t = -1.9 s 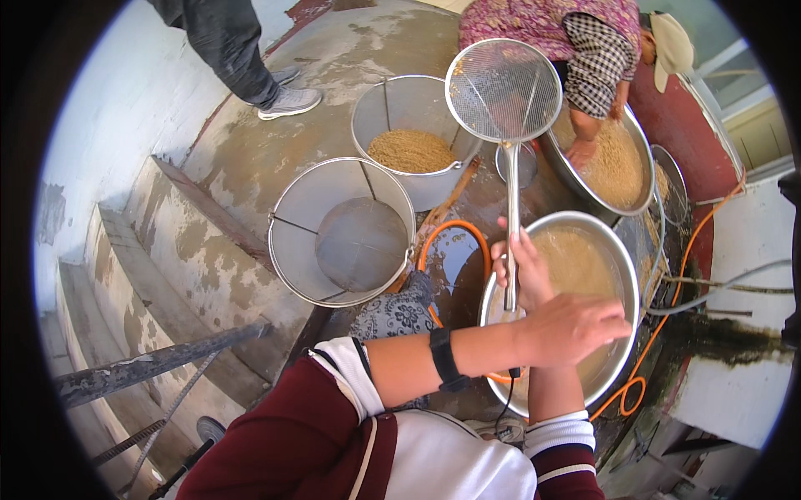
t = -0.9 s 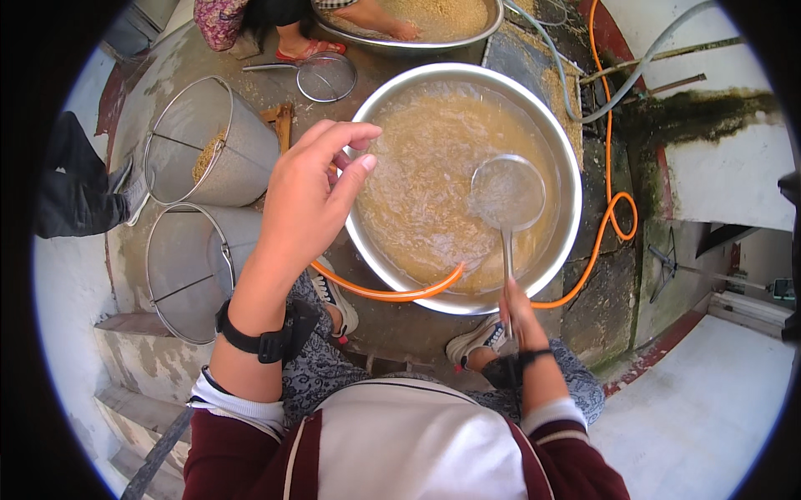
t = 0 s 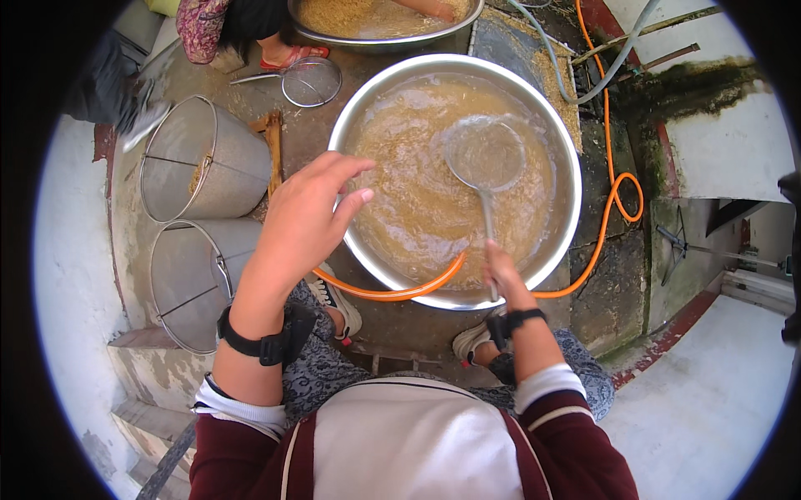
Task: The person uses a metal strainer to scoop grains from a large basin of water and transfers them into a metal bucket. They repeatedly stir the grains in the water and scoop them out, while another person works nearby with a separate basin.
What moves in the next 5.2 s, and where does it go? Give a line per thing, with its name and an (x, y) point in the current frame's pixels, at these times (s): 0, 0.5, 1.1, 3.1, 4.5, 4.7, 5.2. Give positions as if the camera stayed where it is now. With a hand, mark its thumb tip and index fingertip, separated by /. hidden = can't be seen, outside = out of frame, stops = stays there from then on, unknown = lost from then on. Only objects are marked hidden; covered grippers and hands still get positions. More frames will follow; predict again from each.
long-handled metal mesh strainer: (484, 157) (455, 163) (500, 172) (408, 123) (296, 82) (491, 169) (507, 196)
left hand: (368, 193)/(370, 167) (371, 197)/(374, 170) (358, 204)/(359, 177) (381, 223)/(398, 197) (339, 230)/(333, 203) (276, 173)/(273, 153) (349, 161)/(349, 143)
right hand: (490, 246)/(483, 262) (476, 257)/(472, 272) (505, 267)/(518, 263) (454, 275)/(456, 273) (389, 220)/(380, 222) (498, 262)/(487, 272) (514, 274)/(503, 289)

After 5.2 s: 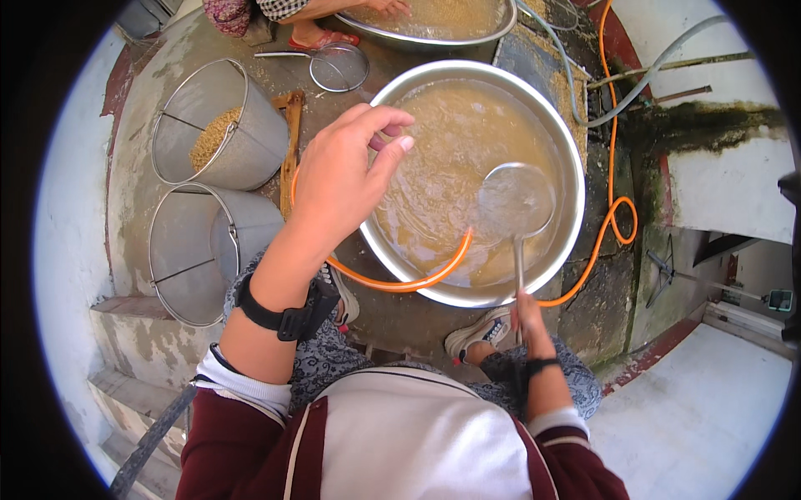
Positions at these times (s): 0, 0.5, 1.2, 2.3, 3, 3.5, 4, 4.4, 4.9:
long-handled metal mesh strainer: (516, 204) (519, 180) (481, 199) (485, 181) (474, 161) (482, 158) (359, 90) (196, 85) (188, 66)
left hand: (405, 145)/(406, 129) (424, 170)/(426, 150) (430, 184)/(431, 162) (422, 187)/(421, 164) (410, 182)/(419, 160) (397, 179)/(414, 168) (454, 253)/(480, 234) (397, 226)/(411, 203) (388, 214)/(404, 193)
right hand: (514, 278)/(502, 291) (511, 254)/(503, 270) (503, 282)/(495, 295) (470, 264)/(475, 261) (476, 283)/(479, 280) (481, 291)/(484, 287) (426, 255)/(427, 249) (286, 175)/(292, 152) (278, 151)/(277, 135)

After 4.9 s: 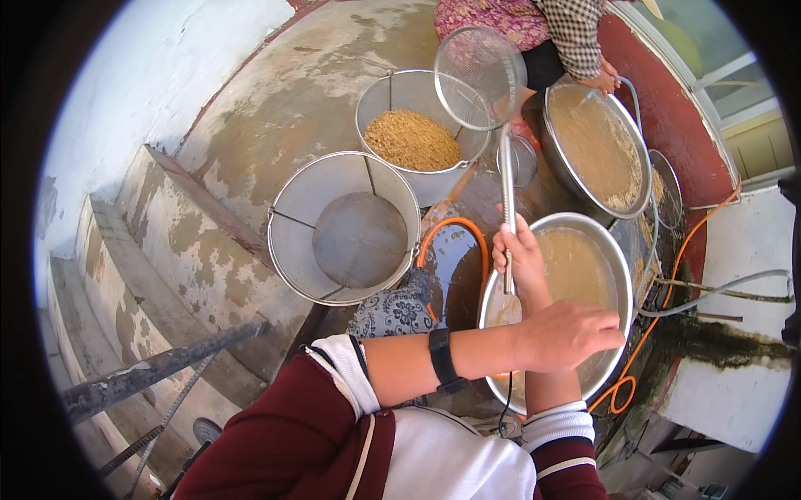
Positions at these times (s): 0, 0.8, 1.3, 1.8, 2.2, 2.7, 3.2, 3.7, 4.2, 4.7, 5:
long-handled metal mesh strainer: (482, 84) (552, 311) (551, 331) (566, 338) (560, 334) (581, 339) (565, 317) (578, 298) (590, 301) (576, 205) (494, 99)
left hand: (599, 345)/(612, 340) (606, 293)/(617, 283) (591, 314)/(598, 302) (581, 323)/(590, 308) (578, 328)/(587, 312) (572, 336)/(583, 320) (568, 334)/(582, 320) (570, 333)/(585, 318) (574, 338)/(586, 326) (600, 345)/(612, 338) (602, 345)/(616, 333)
right hand: (504, 227)/(501, 209) (526, 382)/(513, 389) (531, 397)/(520, 408) (542, 399)/(532, 407) (537, 399)/(527, 405) (542, 408)/(543, 413) (520, 377)/(527, 376) (532, 374)/(535, 373) (539, 389)/(542, 388) (546, 348)/(548, 340) (506, 255)/(520, 239)

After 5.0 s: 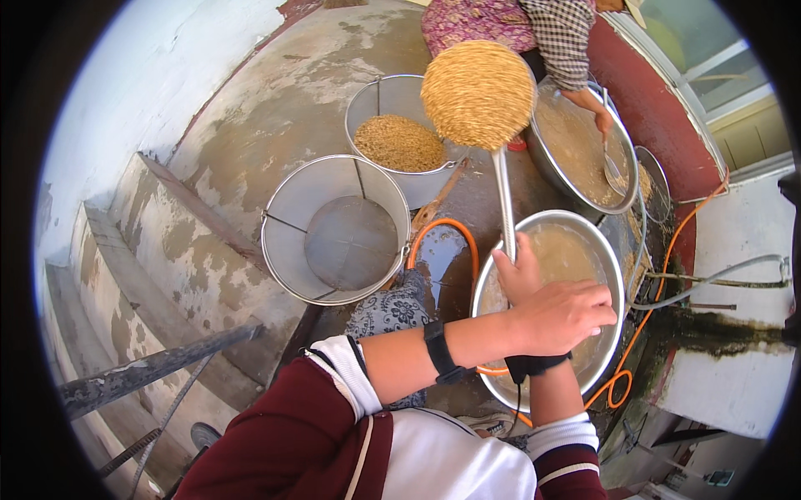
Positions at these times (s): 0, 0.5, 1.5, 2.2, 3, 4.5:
long-handled metal mesh strainer: (479, 100) (442, 93) (568, 342) (539, 308) (543, 302) (574, 299)
left hand: (594, 332)/(607, 319) (588, 323)/(600, 313) (599, 315)/(608, 307) (555, 336)/(568, 319) (551, 341)/(565, 323) (553, 338)/(563, 324)
right hand: (495, 251)/(508, 235) (480, 229)/(488, 208) (538, 391)/(526, 398) (519, 382)/(509, 392) (519, 375)/(512, 382) (532, 380)/(535, 381)

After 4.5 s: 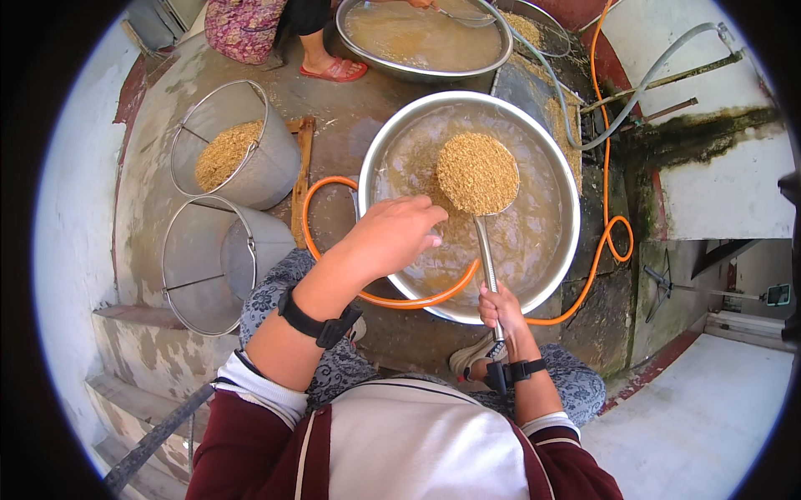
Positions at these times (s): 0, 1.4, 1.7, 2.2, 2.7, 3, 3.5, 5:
long-handled metal mesh strainer: (477, 177) (204, 105) (373, 108) (457, 196) (475, 217) (489, 188) (468, 199) (483, 173)
left hand: (434, 241)/(440, 218) (406, 207)/(409, 189) (421, 208)/(429, 185) (416, 165)/(421, 144) (453, 207)/(458, 190) (465, 224)/(471, 207) (462, 225)/(468, 207) (441, 232)/(447, 217)
right hand: (482, 288)/(486, 287) (297, 184)/(298, 162) (443, 233)/(437, 244) (479, 281)/(473, 295) (496, 297)/(486, 311) (489, 270)/(481, 284) (484, 285)/(479, 296) (482, 290)/(487, 287)

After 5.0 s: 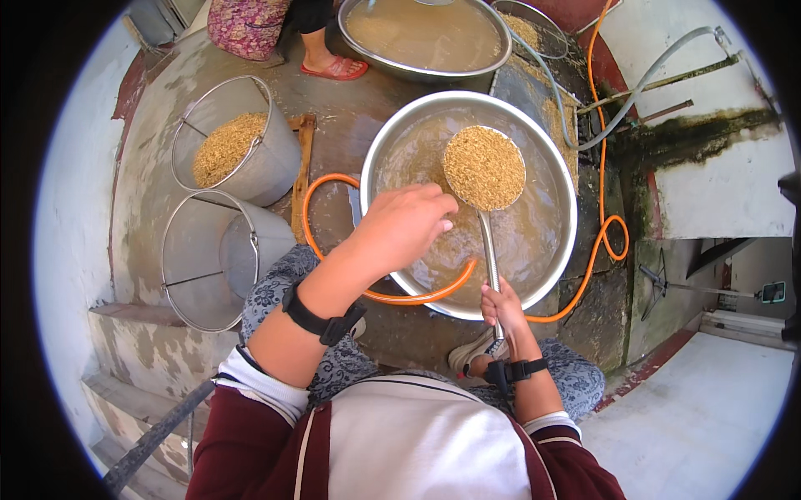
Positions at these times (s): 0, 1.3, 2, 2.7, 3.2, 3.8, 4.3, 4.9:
long-handled metal mesh strainer: (483, 171) (202, 87) (495, 188) (494, 227) (509, 215) (547, 204) (474, 187) (486, 183)
left hand: (445, 226)/(451, 212) (445, 246)/(440, 229) (389, 151)/(392, 133) (440, 178)/(443, 161) (453, 187)/(456, 170) (451, 196)/(455, 179) (437, 192)/(443, 174) (438, 196)/(444, 177)
right hand: (482, 285)/(486, 283) (298, 175)/(305, 145) (487, 262)/(477, 274) (509, 303)/(501, 314) (509, 289)/(503, 301) (534, 298)/(544, 299) (468, 274)/(473, 273) (485, 296)/(489, 293)

